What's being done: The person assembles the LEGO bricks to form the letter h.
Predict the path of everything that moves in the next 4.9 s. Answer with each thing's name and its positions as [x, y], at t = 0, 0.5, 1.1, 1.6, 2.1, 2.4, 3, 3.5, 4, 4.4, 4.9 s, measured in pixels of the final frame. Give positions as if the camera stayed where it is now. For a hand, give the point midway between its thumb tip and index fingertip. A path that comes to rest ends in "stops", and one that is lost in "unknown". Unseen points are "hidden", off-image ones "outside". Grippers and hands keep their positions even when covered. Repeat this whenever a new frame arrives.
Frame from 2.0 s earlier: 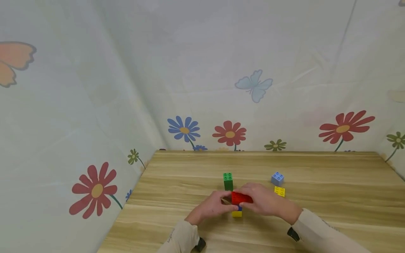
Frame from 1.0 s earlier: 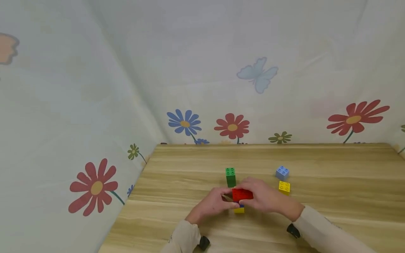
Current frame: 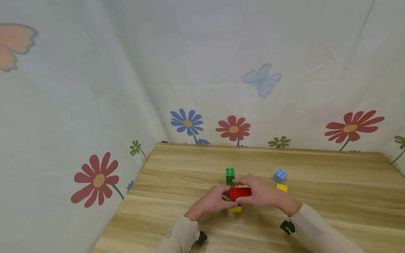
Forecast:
tall green brick: [230, 176] [230, 176] [231, 177] [241, 180] [251, 188] [253, 195] [255, 200] stops
left hand: [234, 198] [229, 198] [227, 198] [228, 197] [235, 198] [238, 196] [241, 192] [244, 194] stops
right hand: [230, 189] [231, 169] [224, 174] [234, 178] [243, 186] [245, 193] [245, 198] stops

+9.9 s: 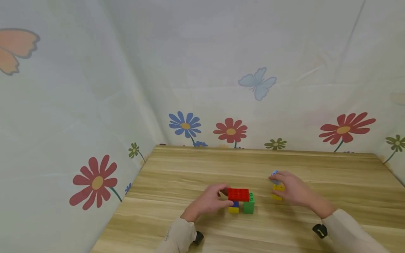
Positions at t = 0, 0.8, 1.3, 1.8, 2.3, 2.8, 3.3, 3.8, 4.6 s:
yellow square brick: [278, 193] [277, 191] [262, 179] [245, 187] [242, 187] stops
right hand: [264, 185] [267, 189] [253, 177] [237, 184] [234, 186] [235, 187] [235, 187] [234, 187] [236, 185]

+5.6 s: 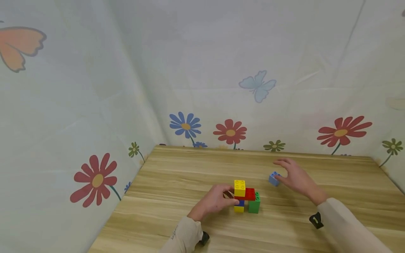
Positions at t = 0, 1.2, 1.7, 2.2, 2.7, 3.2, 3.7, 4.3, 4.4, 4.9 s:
light blue square brick: [275, 179] [275, 178] [274, 180] [268, 177] [267, 177] [265, 180] [261, 188] [260, 184] [259, 183] [256, 186]
right hand: [268, 169] [265, 177] [264, 177] [259, 175] [258, 175] [255, 177] [251, 186] [251, 181] [250, 180] [248, 182]

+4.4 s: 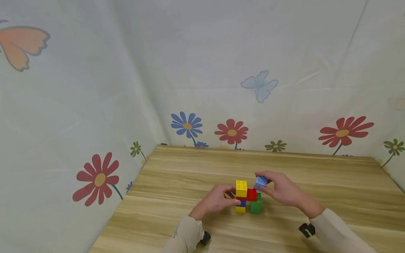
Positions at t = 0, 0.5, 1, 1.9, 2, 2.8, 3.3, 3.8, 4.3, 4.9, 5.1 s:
light blue square brick: [261, 183] [257, 186] [256, 186] [255, 189] [255, 189] [256, 190] [255, 193] [252, 191] [252, 192] [251, 191] [251, 188]
right hand: [252, 180] [249, 182] [248, 182] [246, 184] [246, 184] [246, 185] [245, 188] [243, 189] [242, 189] [242, 189] [242, 185]

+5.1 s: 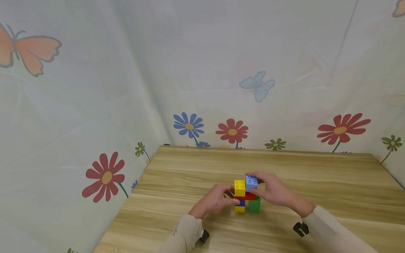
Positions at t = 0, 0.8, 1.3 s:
light blue square brick: [251, 183] [243, 180] [241, 180]
right hand: [242, 181] [233, 178] [231, 178]

